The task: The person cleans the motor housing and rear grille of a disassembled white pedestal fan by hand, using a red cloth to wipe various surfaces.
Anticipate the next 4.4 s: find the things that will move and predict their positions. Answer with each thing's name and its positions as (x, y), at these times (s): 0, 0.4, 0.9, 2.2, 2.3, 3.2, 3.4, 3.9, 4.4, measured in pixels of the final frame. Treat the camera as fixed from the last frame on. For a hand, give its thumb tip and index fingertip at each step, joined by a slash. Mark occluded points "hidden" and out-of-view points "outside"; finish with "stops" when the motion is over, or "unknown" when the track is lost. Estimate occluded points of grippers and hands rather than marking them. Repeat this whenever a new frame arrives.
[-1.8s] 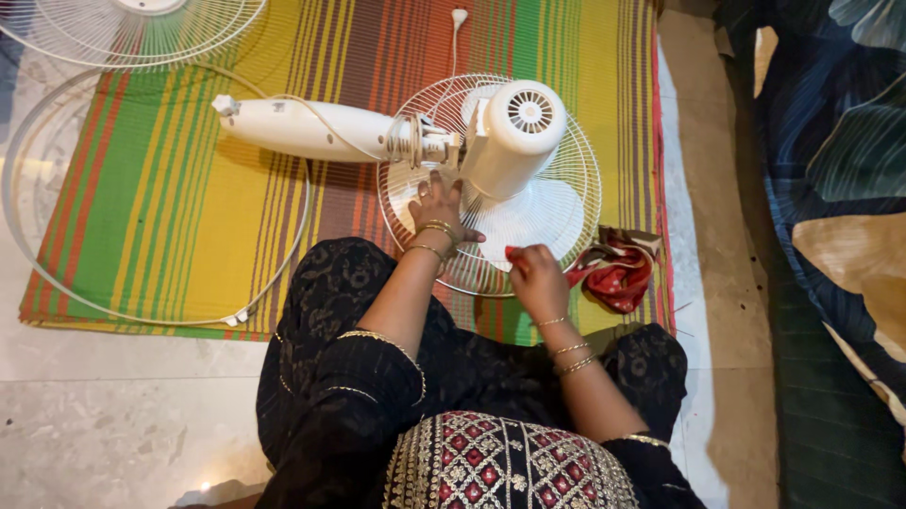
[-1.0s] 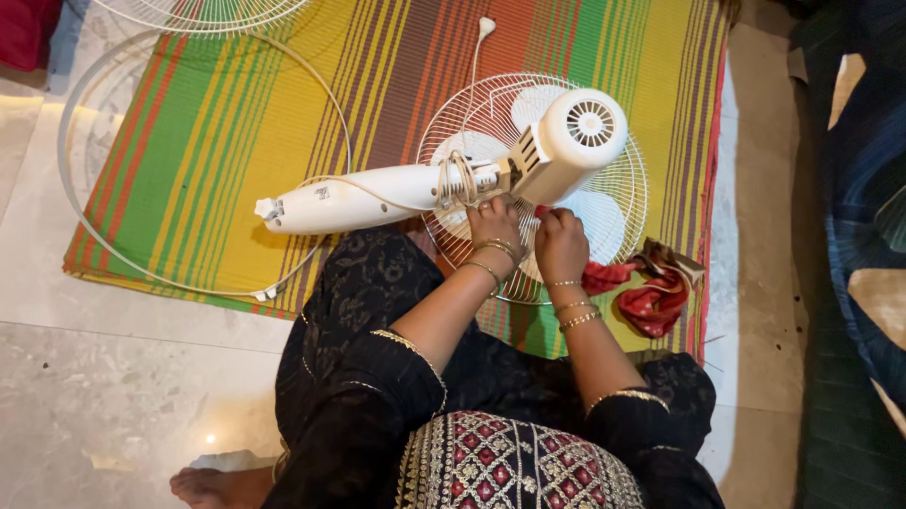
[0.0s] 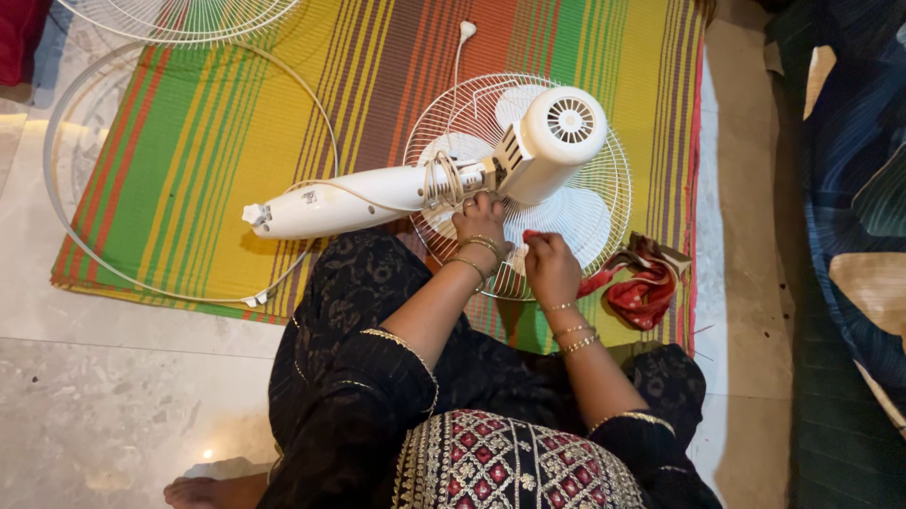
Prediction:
right hand: (532, 249)/(528, 241) (533, 219)/(527, 213) (530, 249)/(527, 240) (532, 227)/(525, 223) (533, 242)/(526, 234) (536, 259)/(533, 253) (538, 256)/(534, 252) (526, 300)/(523, 299) (543, 262)/(544, 246)

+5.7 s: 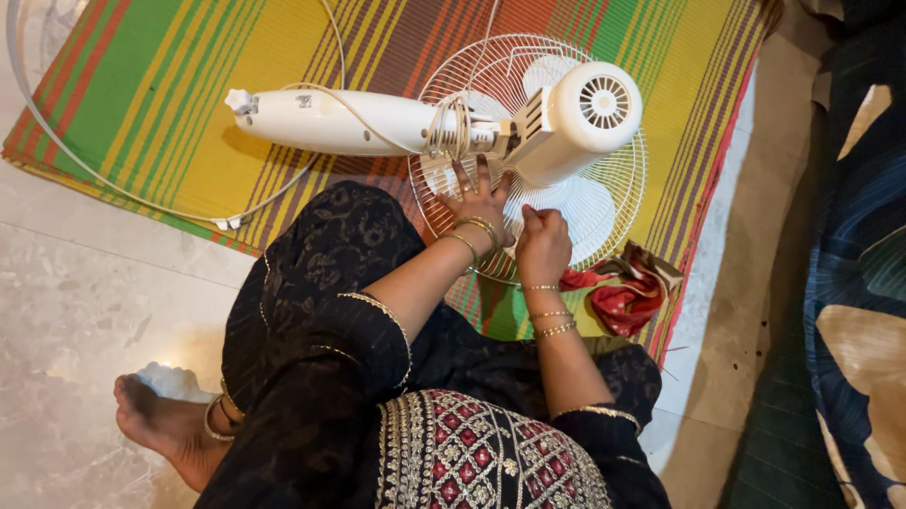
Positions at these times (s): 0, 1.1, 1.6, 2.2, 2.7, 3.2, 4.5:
right hand: (527, 221)/(524, 210) (526, 213)/(526, 207) (532, 206)/(528, 191) (519, 226)/(521, 212) (505, 264)/(512, 266) (498, 279)/(499, 284) (537, 188)/(538, 190)

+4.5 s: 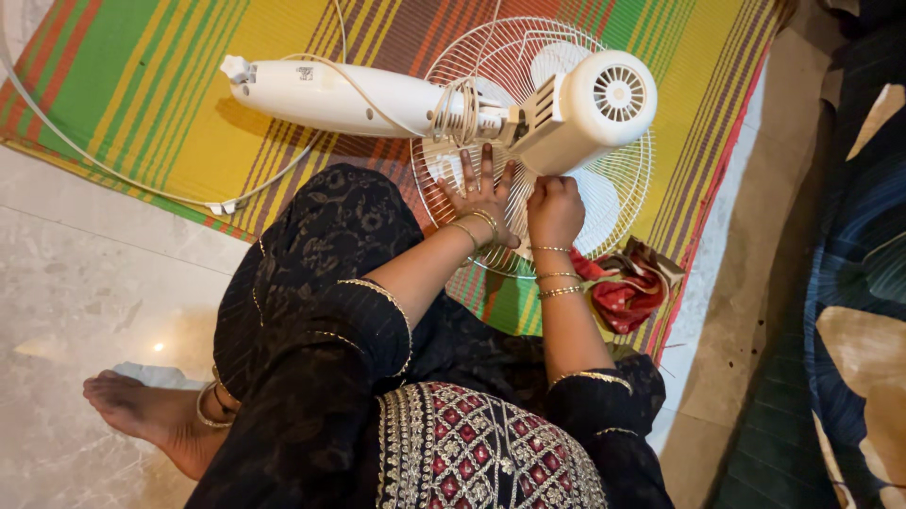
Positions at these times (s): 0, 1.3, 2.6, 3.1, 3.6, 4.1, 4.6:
right hand: (541, 181)/(542, 183) (515, 272)/(515, 278) (533, 236)/(538, 216) (543, 199)/(546, 182) (542, 204)/(545, 192) (540, 219)/(540, 200) (532, 253)/(536, 233)

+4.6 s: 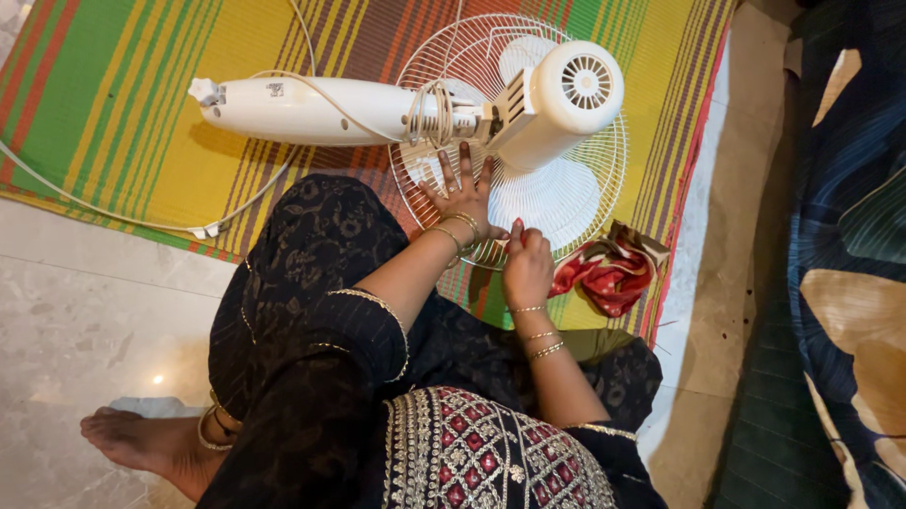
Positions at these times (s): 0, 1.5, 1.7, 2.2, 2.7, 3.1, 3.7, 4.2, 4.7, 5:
left hand: (505, 243)/(488, 156) (513, 241)/(489, 153) (505, 239)/(489, 149) (489, 235)/(492, 144) (489, 232)/(492, 145) (489, 235)/(492, 145) stops
right hand: (516, 241)/(518, 221) (497, 274)/(503, 266) (492, 277)/(493, 259) (496, 266)/(490, 237) (503, 230)/(504, 204) (512, 197)/(516, 176) (506, 223)/(507, 195) (496, 263)/(496, 232) (478, 282)/(482, 254) (477, 284)/(471, 264)

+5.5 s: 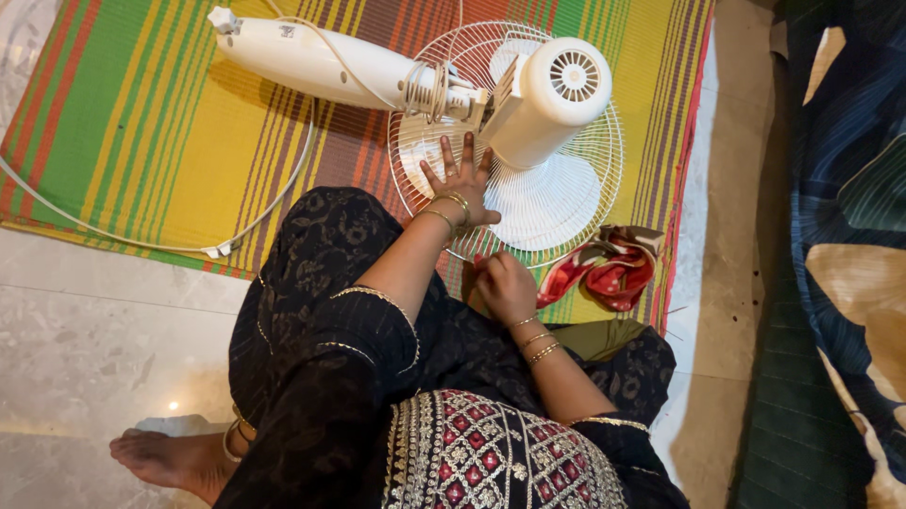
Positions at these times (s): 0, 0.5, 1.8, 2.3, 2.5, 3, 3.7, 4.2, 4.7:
white pedestal fan with rear grille: (487, 106) (487, 106) (490, 104) (491, 93) (488, 89) (494, 69) (506, 68) (500, 64) (500, 53)
left hand: (499, 224)/(487, 147) (503, 200)/(487, 146) (505, 209)/(489, 143) (505, 191)/(493, 136) (504, 188)/(492, 134) (502, 191)/(488, 148) (515, 224)/(490, 169) (515, 233)/(493, 170) (515, 221)/(491, 156)
right hand: (482, 274)/(482, 268) (502, 236)/(506, 232) (517, 173)/(515, 165) (514, 168)/(515, 167) (508, 193)/(508, 190) (497, 247)/(495, 245) (521, 235)/(517, 239) (538, 223)/(530, 225) (534, 217)/(533, 204)

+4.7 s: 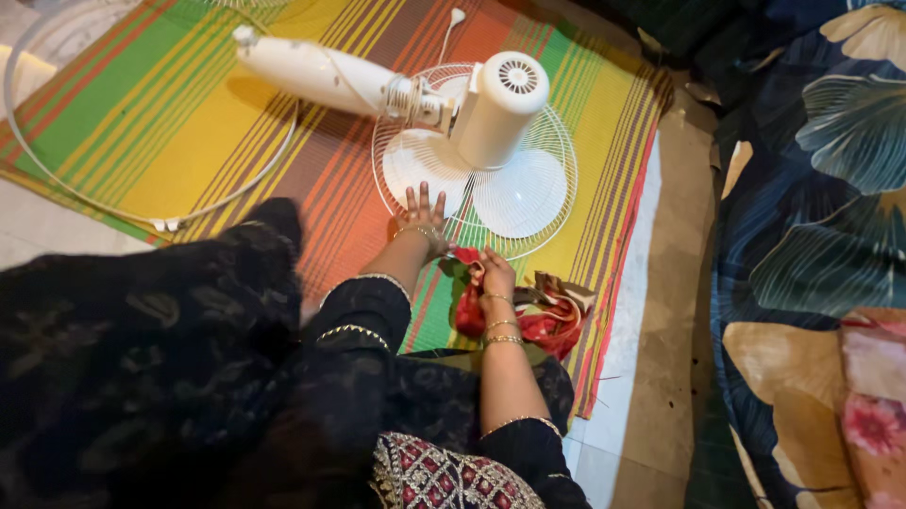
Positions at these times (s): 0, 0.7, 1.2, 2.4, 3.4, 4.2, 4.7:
white pedestal fan with rear grille: (454, 115) (457, 118) (447, 130) (447, 130) (446, 127) (443, 129) (442, 139)
red patterned cloth: (531, 308) (547, 304) (551, 288) (492, 283) (527, 259) (539, 294) (534, 285)
left hand: (458, 247)/(442, 191) (500, 168)/(514, 154) (530, 255)/(534, 255) (472, 258)/(479, 252) (467, 211)/(468, 202) (463, 228)/(463, 220) (452, 238)/(451, 190)
right hand: (480, 254)/(482, 245) (563, 264)/(577, 255) (558, 259)/(567, 249) (513, 264)/(524, 253) (571, 224)/(558, 218) (495, 224)/(494, 219) (459, 220)/(463, 196)

